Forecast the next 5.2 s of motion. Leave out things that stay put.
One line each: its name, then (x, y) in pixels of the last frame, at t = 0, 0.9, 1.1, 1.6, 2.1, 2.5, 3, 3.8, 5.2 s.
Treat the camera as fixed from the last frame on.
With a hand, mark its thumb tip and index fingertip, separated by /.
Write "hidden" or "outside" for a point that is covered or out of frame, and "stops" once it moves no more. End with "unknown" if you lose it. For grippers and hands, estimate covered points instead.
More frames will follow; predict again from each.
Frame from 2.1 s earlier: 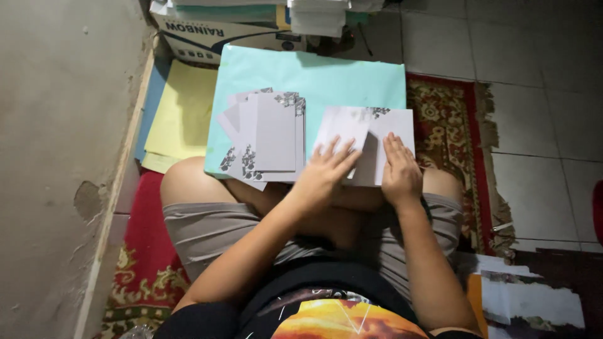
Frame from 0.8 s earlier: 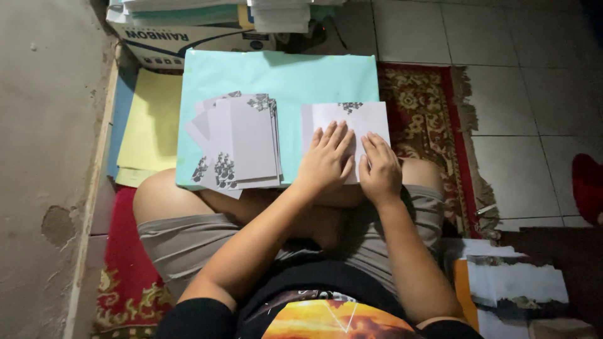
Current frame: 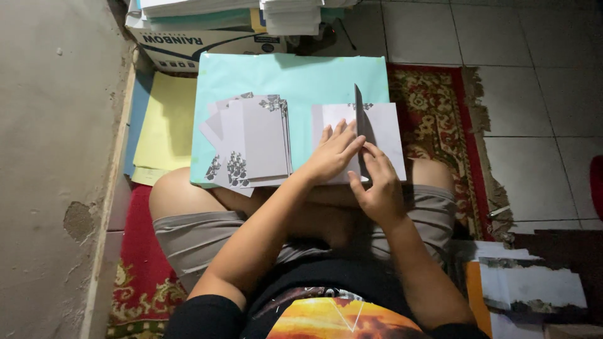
grey folding card with floral corners: (351, 139) (342, 142) (340, 143) stops
left hand: (365, 141)/(361, 144) (349, 145)/(331, 106) (356, 155)/(357, 129) (357, 152)/(354, 126) (362, 131)/(359, 105) (354, 133)/(351, 106) (351, 135)/(346, 107) stops
right hand: (349, 172)/(358, 148) (364, 168)/(361, 143) (365, 167)/(360, 143) (365, 134)/(358, 108) (371, 178)/(365, 149) (364, 138)/(354, 111) (369, 179)/(358, 150) (367, 166)/(360, 137) (364, 151)/(354, 123)

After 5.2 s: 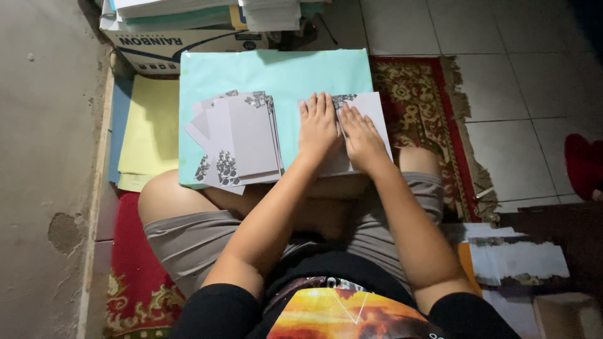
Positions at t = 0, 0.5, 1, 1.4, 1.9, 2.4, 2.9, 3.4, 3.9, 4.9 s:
left hand: (336, 120)/(328, 96) (336, 124)/(330, 96) (335, 122)/(329, 96) (343, 125)/(346, 99) (337, 122)/(333, 94) (336, 124)/(331, 95) (336, 122)/(331, 96) (346, 122)/(348, 98) (337, 122)/(334, 95) (336, 117)/(332, 92)
right hand: (351, 138)/(339, 111) (352, 158)/(342, 129) (346, 126)/(335, 100) (354, 163)/(347, 135) (341, 123)/(339, 98) (356, 161)/(350, 135) (346, 116)/(341, 93) (356, 168)/(348, 142) (349, 127)/(337, 101) (350, 130)/(336, 104)

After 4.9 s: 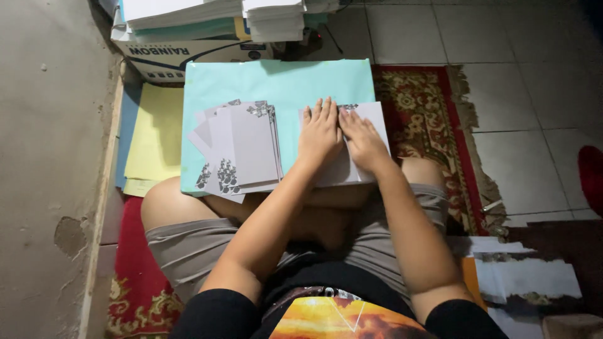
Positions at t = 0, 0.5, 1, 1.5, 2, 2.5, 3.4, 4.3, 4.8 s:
left hand: (339, 129)/(335, 104) (340, 131)/(335, 105) (338, 128)/(334, 104) (346, 128)/(346, 107) (346, 136)/(348, 111) (342, 131)/(340, 105) (341, 134)/(338, 105) (340, 132)/(338, 107) (350, 143)/(353, 119)
right hand: (352, 141)/(338, 115) (358, 176)/(343, 146) (348, 129)/(338, 105) (356, 164)/(352, 139) (355, 169)/(351, 143) (353, 140)/(346, 115) (350, 136)/(340, 109) (346, 130)/(340, 105) (355, 172)/(350, 145)

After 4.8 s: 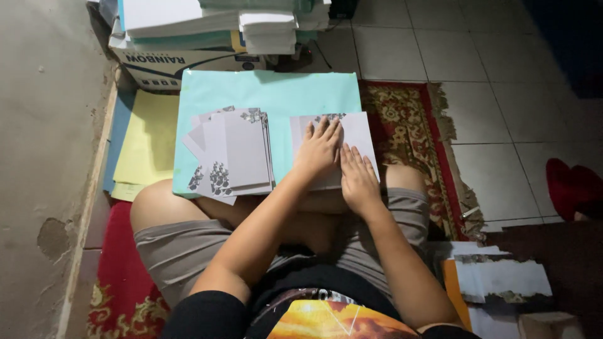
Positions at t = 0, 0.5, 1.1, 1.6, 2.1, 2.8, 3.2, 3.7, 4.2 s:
left hand: (340, 148)/(342, 126) (335, 137)/(333, 114) (331, 141)/(326, 115) stops
right hand: (344, 175)/(340, 149) (345, 159)/(338, 135) (346, 177)/(336, 150) (336, 134)/(329, 111) (345, 181)/(338, 153) (337, 140)/(333, 117) (346, 180)/(340, 154) (337, 135)/(332, 114) (345, 175)/(337, 150)

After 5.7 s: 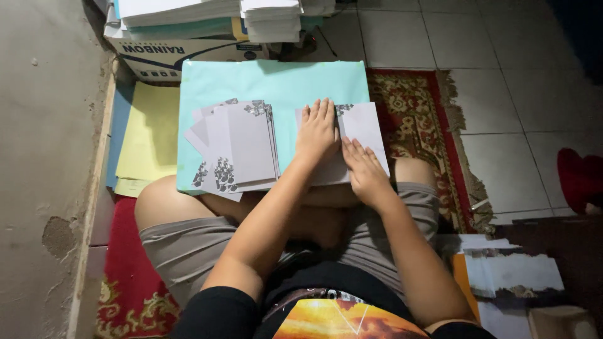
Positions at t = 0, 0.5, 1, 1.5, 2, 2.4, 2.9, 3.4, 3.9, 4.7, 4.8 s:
grey folding card with floral corners: (323, 145) (323, 145) (324, 145) (323, 145) (323, 146) (321, 144) (322, 144) (320, 146) (320, 148) (297, 136) (260, 121)
left hand: (334, 128)/(331, 103) (334, 127)/(332, 103) (339, 128)/(339, 105) (335, 128)/(333, 104) (335, 129)/(333, 104) (335, 127)/(332, 103) (336, 128)/(331, 103) (345, 190)/(347, 152) (346, 188)/(351, 162) (302, 161)/(321, 146) (287, 160)/(302, 143)
right hand: (354, 171)/(341, 145) (344, 133)/(334, 106) (353, 169)/(345, 143) (343, 125)/(338, 103) (353, 174)/(341, 147) (345, 135)/(336, 110) (349, 158)/(343, 133) (355, 154)/(348, 142) stops

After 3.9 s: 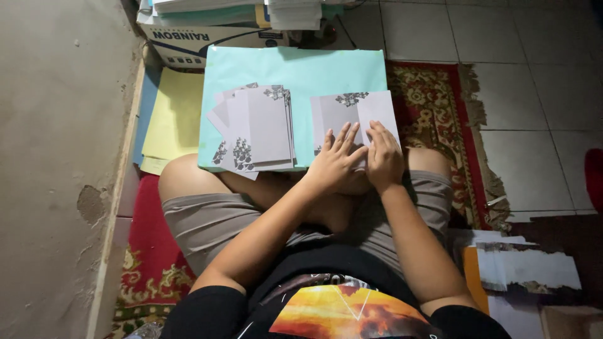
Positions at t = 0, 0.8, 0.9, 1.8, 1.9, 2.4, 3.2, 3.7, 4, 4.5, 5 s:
grey folding card with floral corners: (337, 133) (317, 119) (282, 103) (263, 118) stops
grey folding card with floral corners: hidden (356, 129) (356, 129) (348, 125) (352, 125) (346, 116) (345, 120) (337, 122) (339, 128) stops
left hand: (361, 174)/(368, 149) (320, 145)/(340, 129) (306, 143)/(321, 125) (358, 146)/(358, 118) (360, 147)/(359, 118) (359, 131)/(356, 120) (359, 134)/(356, 119) (347, 129)/(334, 94) (360, 139)/(360, 115) (352, 119)/(350, 94) (351, 120)/(348, 94)
right hand: (373, 140)/(367, 131) (374, 139)/(366, 132) (374, 138)/(366, 131) (386, 141)/(392, 126) (388, 140)/(395, 125) (371, 131)/(360, 122) (391, 127)/(388, 117) (364, 143)/(356, 126) (367, 149)/(358, 128) (361, 129)/(357, 106) (368, 164)/(357, 135)

